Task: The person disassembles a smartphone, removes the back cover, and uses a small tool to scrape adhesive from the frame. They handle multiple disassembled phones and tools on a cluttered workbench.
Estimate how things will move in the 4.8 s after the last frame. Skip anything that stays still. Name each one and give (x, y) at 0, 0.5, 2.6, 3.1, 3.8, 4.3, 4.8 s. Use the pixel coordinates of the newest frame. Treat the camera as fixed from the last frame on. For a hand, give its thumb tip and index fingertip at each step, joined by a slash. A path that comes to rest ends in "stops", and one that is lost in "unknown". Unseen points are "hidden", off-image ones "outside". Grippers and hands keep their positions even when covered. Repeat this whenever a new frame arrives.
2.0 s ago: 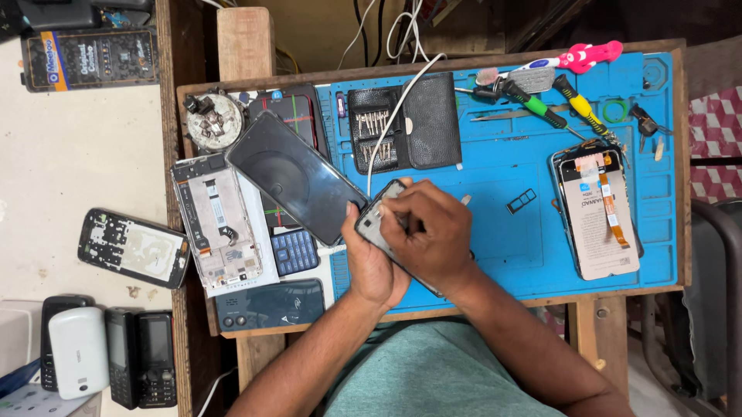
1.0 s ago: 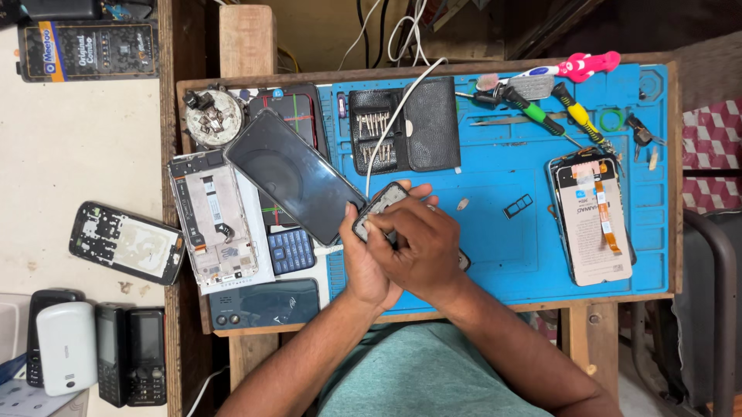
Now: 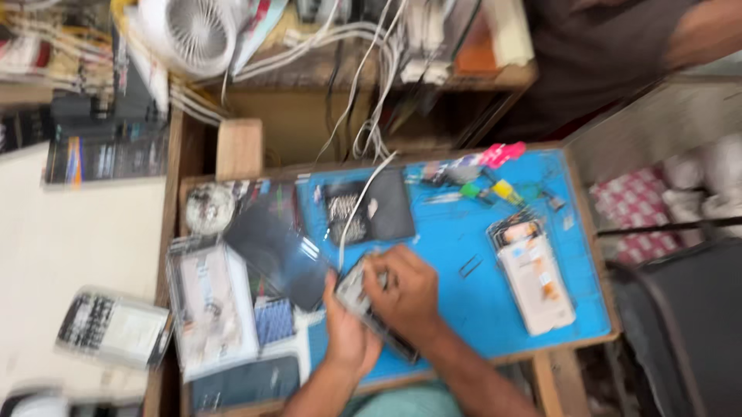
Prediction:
smartphone frame without screen: (384, 312) (359, 277) hidden (396, 298) (393, 299) (398, 307) (399, 307)
small black-handled scraping tool: (385, 279) hidden hidden hidden (396, 250) (400, 263) (402, 265)
left hand: (330, 278)/(376, 259) (324, 251)/(377, 241) (350, 245)/(374, 236) (361, 256)/(395, 243) (361, 254)/(387, 250) (364, 261)/(390, 256) (367, 259)/(393, 256)
right hand: (364, 269)/(371, 267) (345, 276)/(351, 280) (383, 267)/(382, 262) (393, 252)/(382, 243) (378, 242)/(381, 236) (379, 258)/(383, 251) (384, 262)/(386, 256)

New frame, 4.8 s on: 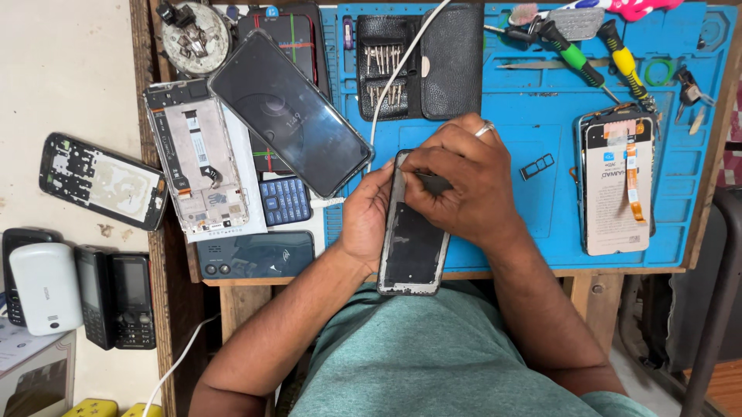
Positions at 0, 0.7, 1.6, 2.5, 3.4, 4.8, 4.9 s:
smartphone frame without screen: (416, 225) (412, 224) (415, 222) (421, 209) (407, 199) (413, 208) (411, 209)
small black-handled scraping tool: (430, 182) (428, 179) (420, 175) (418, 179) (418, 179) (398, 200) (393, 203)
left hand: (386, 162)/(420, 163) (384, 163)/(412, 166) (382, 163)/(415, 161) (366, 158)/(418, 135) (326, 148)/(418, 132) (332, 150)/(427, 143) (330, 154)/(424, 146)
right hand: (407, 173)/(411, 168) (403, 166)/(408, 161) (398, 159)/(407, 156) (395, 159)/(399, 152) (390, 158)/(394, 151) (372, 184)/(374, 175) (367, 188)/(369, 177)

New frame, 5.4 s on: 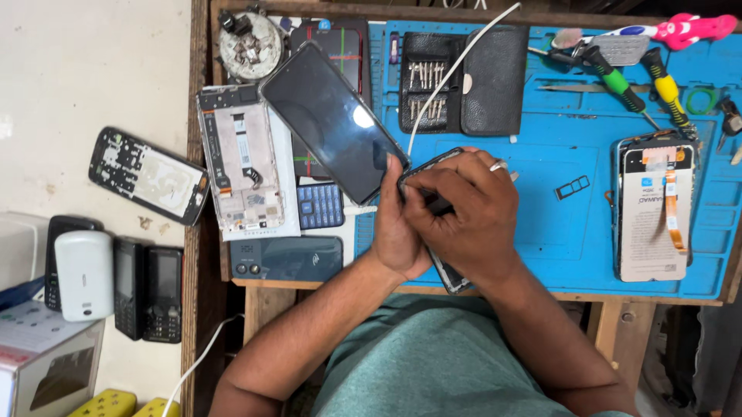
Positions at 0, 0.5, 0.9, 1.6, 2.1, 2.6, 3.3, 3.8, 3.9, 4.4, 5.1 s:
small black-handled scraping tool: (434, 202) (436, 192) (450, 188) (477, 179) (477, 182) (434, 219) (437, 219) (447, 220) (449, 216) (458, 198) (451, 198)
left hand: (385, 160)/(465, 158) (389, 161)/(456, 155) (388, 161)/(457, 152) (392, 165)/(465, 159) (389, 166)/(463, 157) (392, 165)/(472, 155) (390, 158)/(472, 155) (376, 158)/(475, 150) (370, 156)/(475, 146) (378, 149)/(478, 140) (370, 152)/(479, 142)
right hand: (408, 191)/(415, 182) (415, 172)/(425, 171) (432, 168)/(443, 171) (454, 161)/(466, 168) (451, 165)/(464, 172) (407, 205)/(418, 203) (400, 207)/(413, 199) (409, 208)/(413, 192) (412, 209)/(410, 192) (430, 181)/(437, 173) (421, 183)/(429, 176)

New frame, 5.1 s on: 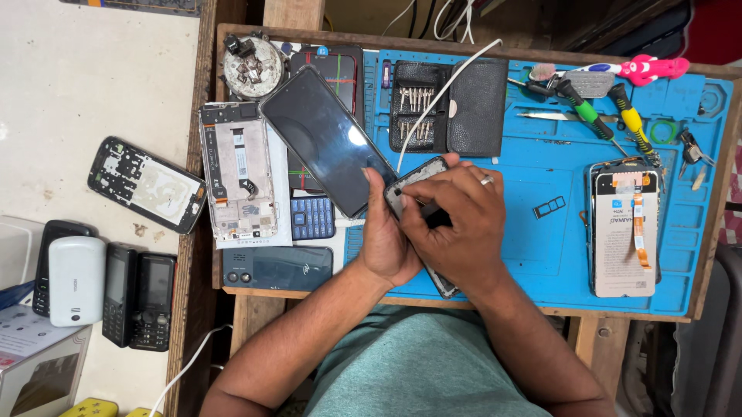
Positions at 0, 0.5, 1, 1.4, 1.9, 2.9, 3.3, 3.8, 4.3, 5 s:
small black-handled scraping tool: (431, 213) (424, 212) (456, 198) (460, 203) (460, 200) (441, 213) (441, 211) (438, 215) (444, 203) (437, 214)
left hand: (358, 169)/(459, 163) (360, 173)/(451, 165) (376, 180)/(445, 170) (377, 179)/(445, 169) (380, 181)/(445, 171) (377, 185)/(441, 178) (377, 187)/(440, 179) (379, 187)/(443, 179) (377, 185)/(440, 176) (373, 186)/(436, 176)
right hand: (405, 199)/(411, 192) (398, 198)/(408, 196) (442, 175)/(450, 176) (437, 183)/(443, 179) (435, 180)/(445, 182) (422, 191)/(435, 194) (421, 192)/(436, 194) (419, 194)/(433, 199) (429, 180)/(442, 189) (417, 192)/(430, 196)

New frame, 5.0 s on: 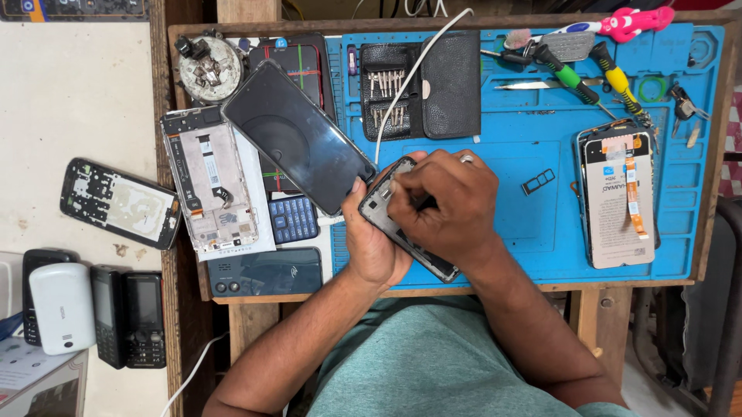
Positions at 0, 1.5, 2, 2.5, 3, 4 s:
smartphone frame without screen: (420, 219) (427, 215) (427, 213) (418, 211) (461, 264) (457, 208)
small black-handled scraping tool: (422, 200) (467, 183) (459, 174) (494, 190) hidden hidden
left hand: (355, 178)/(420, 160) (357, 171)/(420, 153) (362, 165)/(420, 148) (343, 166)/(414, 144) (423, 188)/(477, 189) (429, 192)/(473, 179)
right hand: (400, 180)/(412, 183) (426, 159)/(433, 152) (417, 152)/(420, 139) (492, 183)/(494, 180) (510, 196)/(511, 191) (403, 261)/(407, 257)

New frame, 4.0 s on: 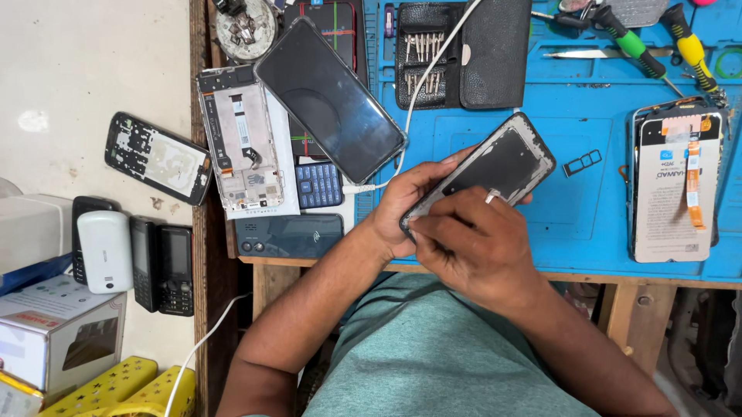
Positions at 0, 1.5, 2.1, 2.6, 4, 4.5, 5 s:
smartphone frame without screen: (478, 181) (461, 194) stops
left hand: (450, 161)/(498, 151) (435, 170)/(482, 160) (437, 167)/(485, 153) stops
right hand: (414, 229)/(418, 224) (507, 126)/(521, 136) (518, 125)/(527, 126) (512, 126)/(522, 126) (509, 128)/(520, 126) (505, 127)/(516, 128) (515, 124)/(525, 123)

